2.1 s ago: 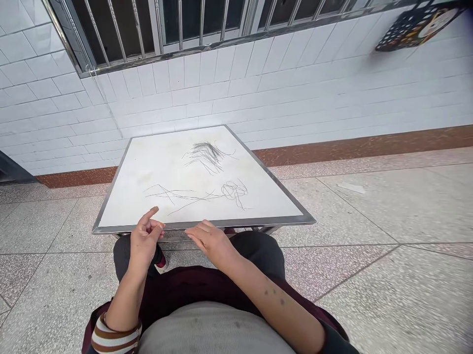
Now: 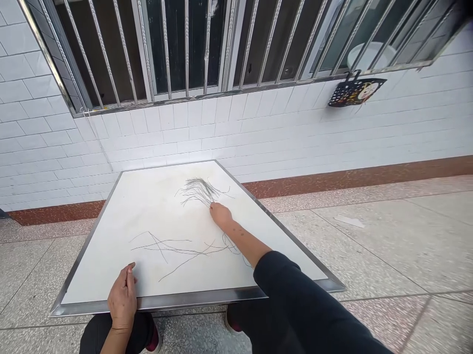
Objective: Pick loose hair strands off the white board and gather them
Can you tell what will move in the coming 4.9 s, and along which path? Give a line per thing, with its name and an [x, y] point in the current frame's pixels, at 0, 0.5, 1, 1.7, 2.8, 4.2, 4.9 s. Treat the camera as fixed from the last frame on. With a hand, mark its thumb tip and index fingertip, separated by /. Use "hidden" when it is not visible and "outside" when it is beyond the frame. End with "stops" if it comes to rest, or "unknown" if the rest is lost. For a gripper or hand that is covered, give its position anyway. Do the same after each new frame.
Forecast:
thin dark hair strand: hidden [169, 242] [172, 239] [171, 286] [172, 320] [180, 327] [187, 317]
left hand: [130, 271]/[134, 265] [128, 271]/[133, 264] [128, 271]/[133, 264] [149, 291]/[149, 272] [156, 311]/[157, 306] [168, 332]/[178, 301] [168, 328]/[171, 294]
right hand: [208, 211]/[210, 208] [180, 246]/[178, 248] [179, 239]/[177, 242] [186, 298]/[187, 302] [182, 322]/[179, 331] [195, 331]/[186, 332] [206, 312]/[198, 316]

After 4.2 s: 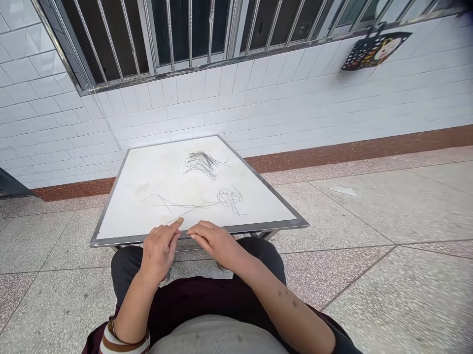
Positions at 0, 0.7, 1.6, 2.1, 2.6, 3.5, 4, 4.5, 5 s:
thin dark hair strand: [185, 232] [190, 230] [190, 224] [192, 229] [192, 229] [185, 233] [176, 231] stops
left hand: [178, 234]/[183, 218] [177, 234]/[179, 219] [172, 229]/[170, 215] [184, 231]/[185, 216] [189, 229]/[189, 214] [183, 229]/[184, 214] [164, 222]/[160, 208] [159, 222]/[154, 209] [160, 224]/[155, 211]
right hand: [195, 235]/[189, 237] [202, 228]/[197, 232] [208, 223]/[202, 224] [201, 228]/[196, 230] [198, 230]/[193, 234] [191, 235]/[187, 238] [193, 239]/[189, 243] [194, 241]/[190, 246] [197, 243]/[192, 246]

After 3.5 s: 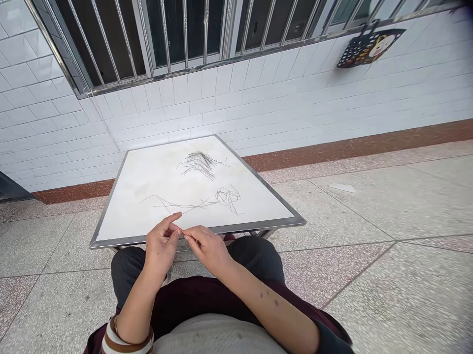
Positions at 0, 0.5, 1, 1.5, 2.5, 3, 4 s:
thin dark hair strand: [183, 233] [174, 231] [172, 232] [174, 233] [171, 233] [173, 235] [184, 240]
left hand: [180, 229]/[181, 214] [161, 222]/[157, 209] [156, 223]/[151, 210] [158, 225]/[153, 212] [150, 221]/[145, 209] [152, 222]/[146, 210] [177, 234]/[173, 219]
right hand: [189, 235]/[184, 238] [191, 239]/[187, 243] [192, 241]/[187, 246] [195, 242]/[190, 246] [191, 244]/[189, 248] [194, 247]/[194, 253] [192, 246]/[189, 246]

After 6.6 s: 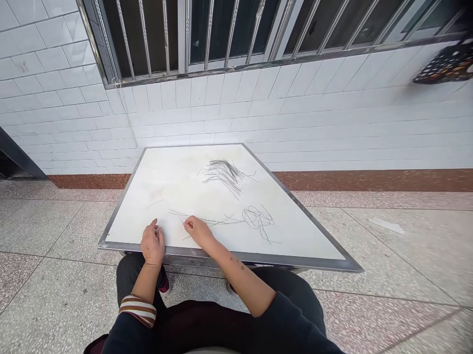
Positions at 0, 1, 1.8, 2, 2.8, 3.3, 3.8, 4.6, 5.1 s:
thin dark hair strand: [182, 220] [174, 236] [198, 244] [208, 249] [216, 239] [219, 250] [222, 256] [227, 257] [220, 260]
left hand: [159, 229]/[156, 219] [173, 242]/[170, 230] [195, 250]/[199, 242] [207, 261]/[211, 250] [185, 248]/[185, 239] [200, 258]/[198, 237] [203, 264]/[202, 246] [203, 264]/[198, 240] [202, 263]/[202, 241]
right hand: [185, 224]/[186, 227] [176, 233]/[175, 234] [202, 242]/[198, 236] [207, 242]/[204, 237] [239, 240]/[234, 242] [230, 252]/[222, 251] [232, 255]/[225, 256] [239, 252]/[230, 255] [227, 258]/[219, 254]

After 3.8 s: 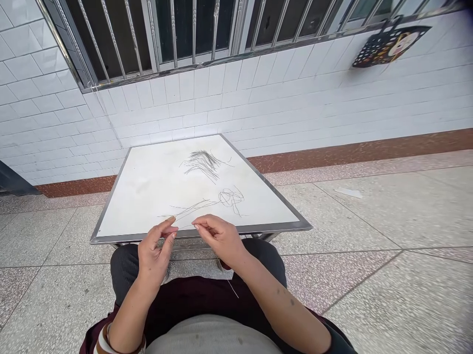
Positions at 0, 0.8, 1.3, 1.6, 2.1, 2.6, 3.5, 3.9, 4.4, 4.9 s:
thin dark hair strand: [187, 225] [191, 226] [185, 229] [184, 229] [185, 232] [183, 234] [177, 236] [169, 234] stops
left hand: [173, 234]/[173, 221] [174, 235]/[170, 217] [174, 234]/[173, 217] [172, 233]/[174, 216] [180, 230]/[181, 214] [183, 230]/[181, 217] [171, 230]/[171, 217] [141, 221]/[139, 210] [151, 223]/[147, 209] [151, 224]/[148, 212]
right hand: [198, 225]/[193, 227] [203, 222]/[197, 225] [194, 228]/[189, 226] [193, 229]/[188, 227] [188, 234]/[186, 233] [189, 235]/[186, 238] [186, 240]/[181, 244] [197, 242]/[195, 248] [188, 247]/[183, 240] [191, 247]/[190, 253]

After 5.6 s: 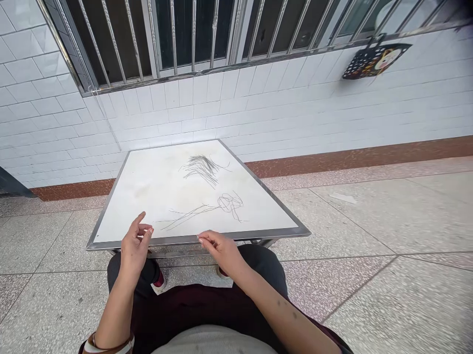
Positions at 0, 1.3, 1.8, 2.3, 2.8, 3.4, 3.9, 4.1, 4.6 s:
thin dark hair strand: hidden [183, 218] [184, 220] [176, 221] [179, 242] [172, 237] [179, 243] stops
left hand: [152, 229]/[145, 214] [162, 238]/[157, 224] [162, 242]/[157, 226] [164, 235]/[157, 221] [172, 239]/[176, 235] [146, 234]/[142, 220] [165, 241]/[167, 222] [162, 238]/[164, 222] [166, 237]/[160, 220]
right hand: [201, 237]/[198, 241] [194, 220]/[190, 221] [192, 220]/[191, 226] [188, 223]/[183, 224] [185, 246]/[185, 252] [194, 243]/[196, 250] [194, 249]/[191, 255] [196, 249]/[190, 254] [198, 253]/[191, 255]

